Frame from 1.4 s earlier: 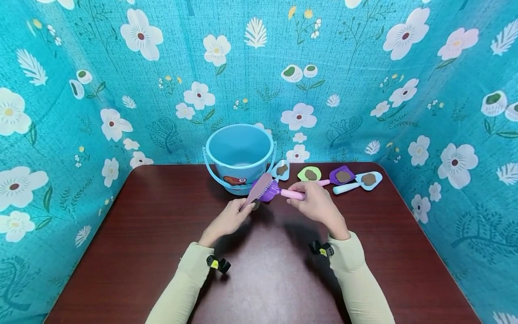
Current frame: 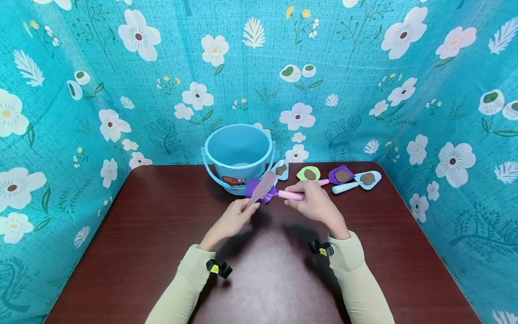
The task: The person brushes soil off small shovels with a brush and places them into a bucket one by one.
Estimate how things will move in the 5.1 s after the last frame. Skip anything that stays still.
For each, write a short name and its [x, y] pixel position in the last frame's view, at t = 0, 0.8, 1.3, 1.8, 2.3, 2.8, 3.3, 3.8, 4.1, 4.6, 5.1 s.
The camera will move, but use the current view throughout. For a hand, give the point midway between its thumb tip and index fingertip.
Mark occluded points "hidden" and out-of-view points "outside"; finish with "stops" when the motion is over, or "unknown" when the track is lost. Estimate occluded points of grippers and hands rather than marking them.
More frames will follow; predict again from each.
pink cleaning brush: [262, 189] [247, 183] [261, 186] [258, 188] [251, 185] [245, 185] [248, 193] [248, 197] stops
purple square shovel with pink handle: [275, 193] [280, 188] [275, 191] [273, 191] [279, 188] [286, 185] [293, 171] [264, 146] [247, 146] [243, 155] [246, 160]
left hand: [259, 211] [245, 205] [257, 211] [258, 209] [247, 208] [242, 207] [243, 213] stops
right hand: [289, 197] [294, 195] [288, 197] [288, 196] [294, 195] [302, 191] [307, 179] [275, 151] [260, 150] [253, 153] [254, 154]

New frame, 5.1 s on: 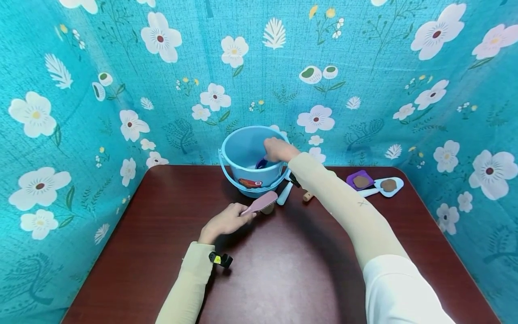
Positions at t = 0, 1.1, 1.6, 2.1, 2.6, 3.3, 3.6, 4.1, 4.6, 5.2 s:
pink cleaning brush: [261, 202] [258, 199] [261, 200] [260, 199] [260, 199] [267, 197] [275, 192] [284, 196] [282, 196] [274, 192]
light blue pointed shovel: [288, 187] [288, 187] [292, 181] [290, 180] [293, 185] [305, 206] [297, 204] stops
brown soil patch: [298, 174] [298, 174] [296, 174] [291, 173] [289, 178] [293, 197] [284, 198] [276, 189] [279, 188] hidden
left hand: [256, 220] [254, 216] [257, 219] [255, 217] [255, 218] [261, 217] [270, 214] [274, 218] [272, 216] [264, 212]
right hand: [271, 156] [298, 140] [291, 194] [292, 195] [303, 192] [320, 213] [310, 211] stops

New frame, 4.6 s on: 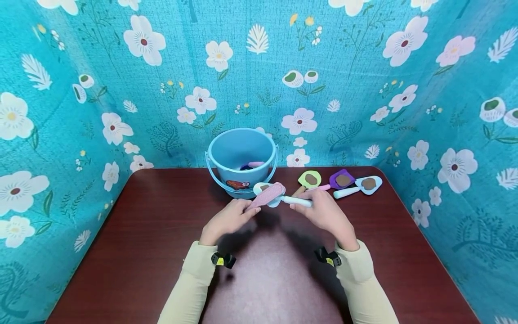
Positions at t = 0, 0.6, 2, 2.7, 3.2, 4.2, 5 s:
pink cleaning brush: [268, 195] [260, 192] [261, 192] [247, 185] [261, 189] [249, 190] [266, 194]
brown soil patch: [265, 187] hidden hidden [235, 213] hidden hidden hidden
left hand: [258, 215] [251, 211] [253, 211] [241, 205] [255, 210] [244, 208] [259, 214]

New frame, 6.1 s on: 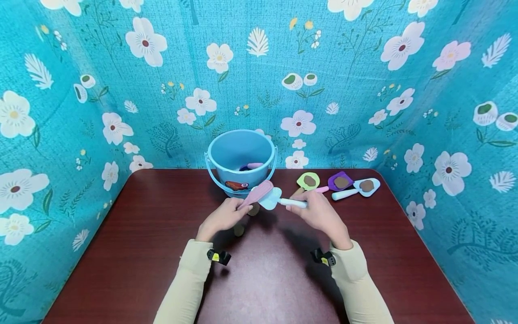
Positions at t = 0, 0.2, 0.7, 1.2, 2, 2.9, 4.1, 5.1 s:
pink cleaning brush: [257, 193] [252, 191] [257, 190] [271, 197] [251, 191] [262, 193] [246, 184] [261, 188]
left hand: [251, 213] [246, 211] [251, 212] [262, 218] [246, 210] [256, 213] [242, 205] [256, 210]
right hand: [292, 208] [292, 207] [292, 208] [290, 208] [291, 208] [293, 207] [298, 205] [300, 201]

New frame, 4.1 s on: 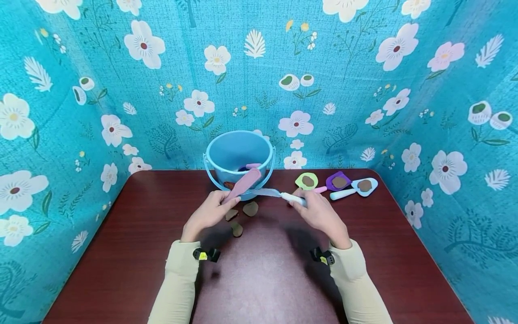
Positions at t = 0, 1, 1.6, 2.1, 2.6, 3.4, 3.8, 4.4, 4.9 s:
pink cleaning brush: [244, 184] [259, 188] [254, 185] [262, 187] [250, 183] [261, 187] [256, 185] [266, 187] [259, 188]
left hand: [240, 205] [254, 210] [249, 208] [257, 209] [247, 203] [257, 208] [250, 206] [257, 210] [253, 208]

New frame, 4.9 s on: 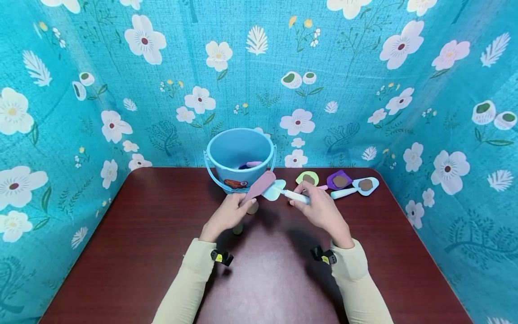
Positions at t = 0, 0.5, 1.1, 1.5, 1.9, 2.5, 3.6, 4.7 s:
pink cleaning brush: [260, 186] [251, 184] [268, 189] [257, 186] [249, 184] [265, 188] [251, 184] [256, 184]
brown soil patch: hidden [262, 187] [258, 188] [258, 196] [257, 203] [257, 216] stops
left hand: [254, 206] [244, 204] [260, 210] [250, 206] [243, 204] [260, 210] [247, 205] [251, 206]

